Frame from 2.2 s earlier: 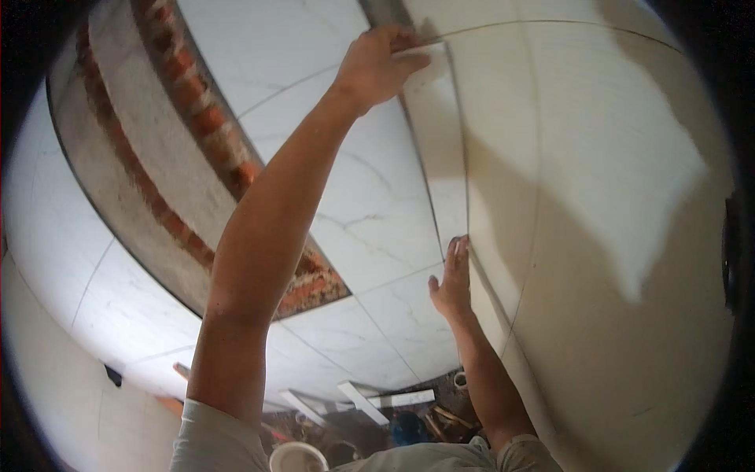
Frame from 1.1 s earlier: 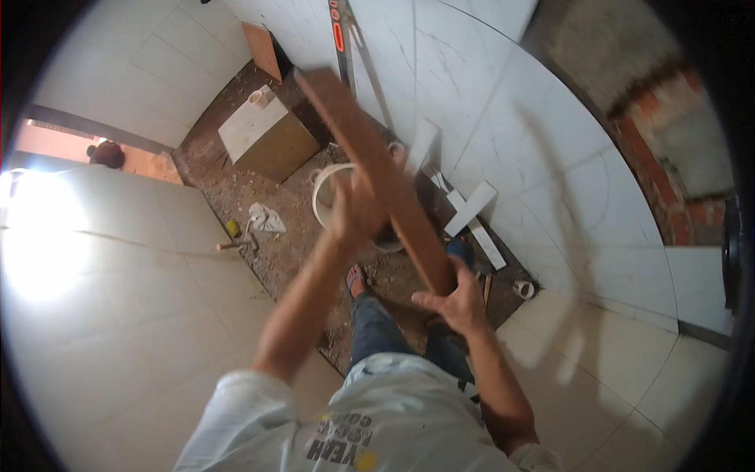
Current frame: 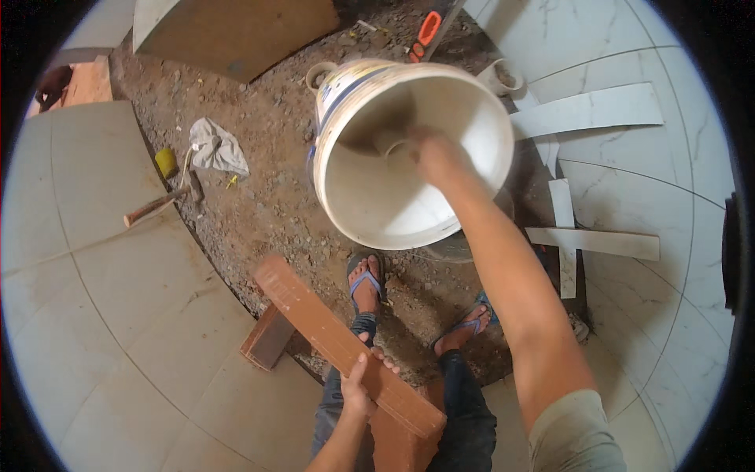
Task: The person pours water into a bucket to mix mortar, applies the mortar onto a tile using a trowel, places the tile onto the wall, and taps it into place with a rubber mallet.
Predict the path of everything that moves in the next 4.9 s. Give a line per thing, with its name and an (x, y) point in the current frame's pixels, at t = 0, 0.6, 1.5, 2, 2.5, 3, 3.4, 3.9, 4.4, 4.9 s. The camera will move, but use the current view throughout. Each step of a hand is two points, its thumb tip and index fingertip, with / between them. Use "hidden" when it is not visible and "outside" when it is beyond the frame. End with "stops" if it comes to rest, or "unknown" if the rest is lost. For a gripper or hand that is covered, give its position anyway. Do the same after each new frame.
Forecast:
long narrow tile with white face and terracotta back: (344, 350) (376, 356) (378, 360) (379, 357) (373, 354) (384, 294) (418, 278) (403, 311) (381, 311) (387, 305)
clear plastic measuring jug: (399, 150) (484, 198) (514, 230) (516, 235) (539, 211) (384, 143) stops
small black mortar bucket: (462, 236) (462, 236) (462, 236) (462, 236) (462, 236) (462, 236) (461, 216) (439, 251) (440, 265) (440, 265)
trowel with wooden handle: (478, 245) (478, 245) (478, 245) (478, 245) (478, 245) (478, 245) (474, 250) (470, 256) (466, 261) (465, 273)
left hand: (358, 352)/(362, 335) (380, 351)/(386, 340) (391, 354)/(391, 342) (391, 354)/(391, 342) (389, 352)/(387, 342) (398, 288)/(392, 283) (418, 267)/(414, 250) (417, 316)/(409, 300) (400, 320)/(396, 304) (403, 317)/(402, 300)
right hand: (420, 149)/(413, 132) (529, 212)/(523, 172) (518, 215)/(521, 211) (519, 220)/(522, 217) (568, 234)/(556, 208) (523, 205)/(522, 187) (469, 240)/(467, 236) (459, 269)/(459, 264) (478, 275)/(480, 257) (475, 293)/(473, 273)

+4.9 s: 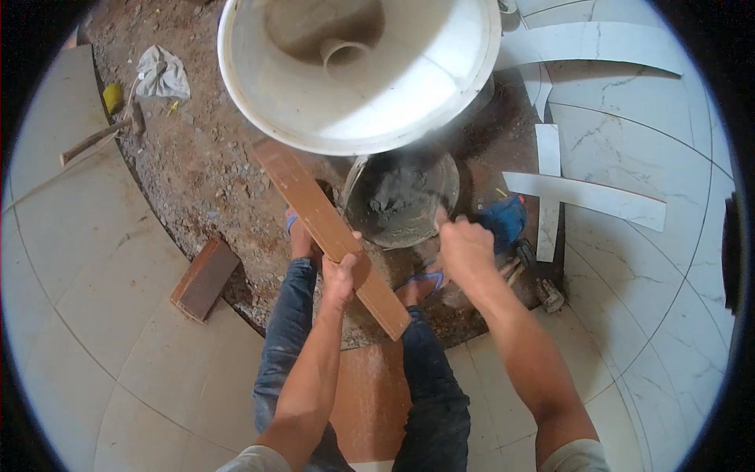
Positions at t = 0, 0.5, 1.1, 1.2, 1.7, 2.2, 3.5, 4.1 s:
long narrow tile with white face and terracotta back: (336, 241) (342, 235) (341, 238) (343, 236) (340, 236) (340, 236) (376, 253) (362, 257)
trowel with wooden handle: (436, 209) (426, 224) (422, 219) (430, 192) (429, 204) (396, 221) (384, 279) (379, 299)
left hand: (356, 257)/(355, 236) (363, 261)/(364, 240) (363, 258)/(365, 237) (367, 257)/(368, 236) (364, 256)/(366, 235) (364, 254)/(366, 234) (391, 283)/(386, 260) (368, 299)/(373, 279)
right hand: (447, 235)/(447, 211) (437, 246)/(442, 235) (437, 247)/(438, 215) (438, 225)/(442, 197) (444, 231)/(442, 202) (396, 256)/(409, 233) (377, 321)/(394, 304) (372, 338)/(388, 329)

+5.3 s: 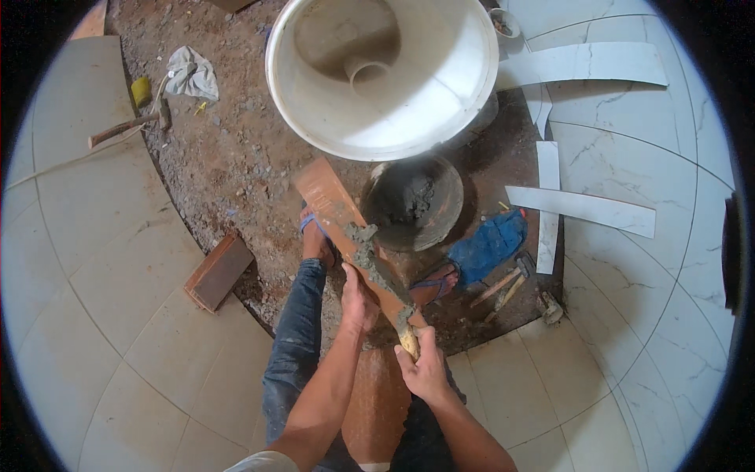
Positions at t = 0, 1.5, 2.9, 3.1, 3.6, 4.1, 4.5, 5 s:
long narrow tile with white face and terracotta back: (363, 254) (363, 253) (345, 250) (329, 263) (267, 283) (254, 251) (245, 223) (266, 212)
trowel with wooden handle: (400, 314) (444, 243) (417, 241) (424, 254) (370, 351) (448, 347) (482, 362) (468, 380)
left hand: (344, 265)/(370, 259) (341, 255)/(364, 246) (321, 254)/(341, 244) (300, 258)/(328, 247) (195, 258)/(242, 253) (167, 201)/(219, 232) (145, 168)/(200, 187) (168, 148)/(211, 172)
right hand: (398, 348)/(414, 334) (444, 271)/(460, 266) (428, 254)/(433, 262) (446, 283)/(448, 289) (410, 378)/(403, 343) (511, 344)/(491, 323) (531, 370)/(522, 347) (531, 362)/(505, 351)

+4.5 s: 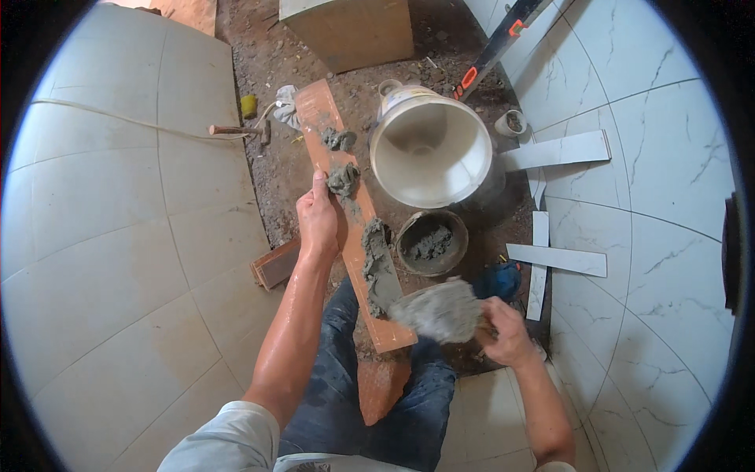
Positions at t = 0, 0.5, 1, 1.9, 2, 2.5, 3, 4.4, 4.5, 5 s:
long narrow tile with white face and terracotta back: (356, 212) (363, 212) (365, 233) (396, 267) (394, 271) (395, 278) (394, 281) (386, 284) (387, 286) (346, 280)
trowel with wooden handle: (454, 313) (446, 328) (449, 211) (462, 215) (481, 223) (461, 283) (471, 280) (505, 250) (486, 257) (497, 269)
left hand: (316, 172)/(339, 191) (321, 167)/(342, 187) (332, 209)/(362, 215) (374, 248)/(386, 239) (372, 252)/(384, 243) (384, 251)/(390, 243) (389, 254)/(394, 247) (376, 269)/(384, 259) (376, 273)/(384, 262) (332, 255)/(342, 252)
right hand: (486, 328)/(476, 304) (488, 328)/(468, 307) (476, 261)/(469, 244) (498, 248)/(481, 252) (518, 252)/(507, 259) (488, 322)/(488, 309) (500, 313)/(504, 294) (537, 286)/(523, 280) (521, 289)/(505, 282) (502, 303)/(511, 292)

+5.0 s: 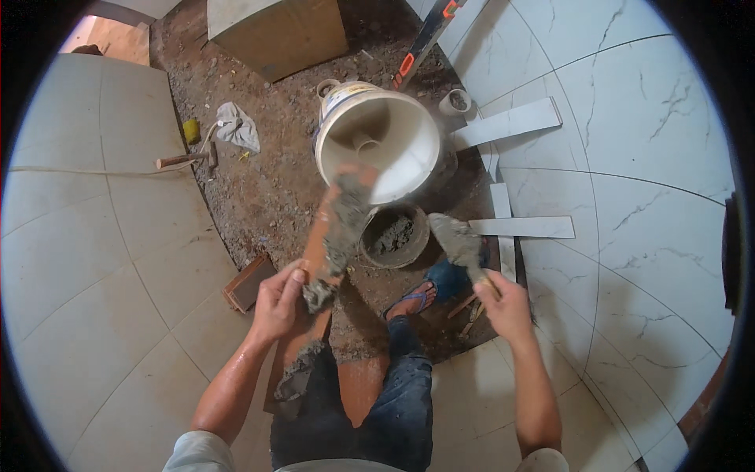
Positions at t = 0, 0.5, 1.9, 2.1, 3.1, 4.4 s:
long narrow tile with white face and terracotta back: (319, 293) (291, 297) (382, 303) (382, 276) (387, 144) (327, 107)
trowel with wooden handle: (466, 254) (406, 235) (467, 292) (525, 329) hidden hidden
left hand: (299, 272)/(309, 266) (271, 282)/(278, 277) (354, 273)/(372, 255) (344, 222)/(384, 201) outside (272, 4)/(311, 7)
right hand: (477, 286)/(485, 273) (390, 252)/(398, 249) (466, 344)/(477, 331) (510, 376)/(531, 367) unknown

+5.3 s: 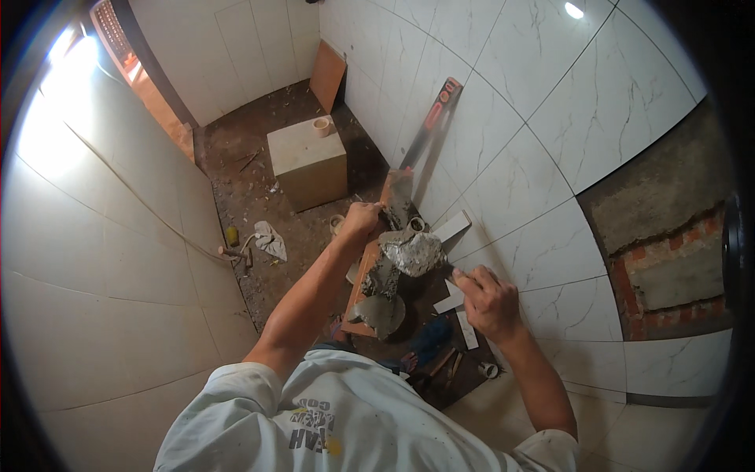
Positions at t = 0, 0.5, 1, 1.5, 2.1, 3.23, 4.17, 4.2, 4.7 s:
long narrow tile with white face and terracotta back: (385, 242) (367, 256) (364, 251) (359, 234) (352, 228) (342, 233) (364, 320) (368, 326) (398, 342)
trowel with wooden handle: (428, 257) (439, 232) (441, 280) (413, 290) (409, 306) (450, 221) (383, 316) stops
left hand: (379, 212)/(385, 213) (369, 226)/(374, 217) (356, 223)/(361, 216) (349, 202)/(354, 200) (333, 198)/(339, 206) (335, 194)/(345, 200) (371, 295)/(368, 300) (376, 301)/(372, 306) (403, 327)/(398, 331)
right hand: (465, 290)/(456, 275) (461, 273)/(461, 248) (464, 326)/(462, 298) (440, 342)/(435, 315) (447, 351)/(437, 325) (461, 257)/(461, 241) (405, 377)/(407, 382) (409, 383)/(411, 387) (419, 370)/(431, 373)

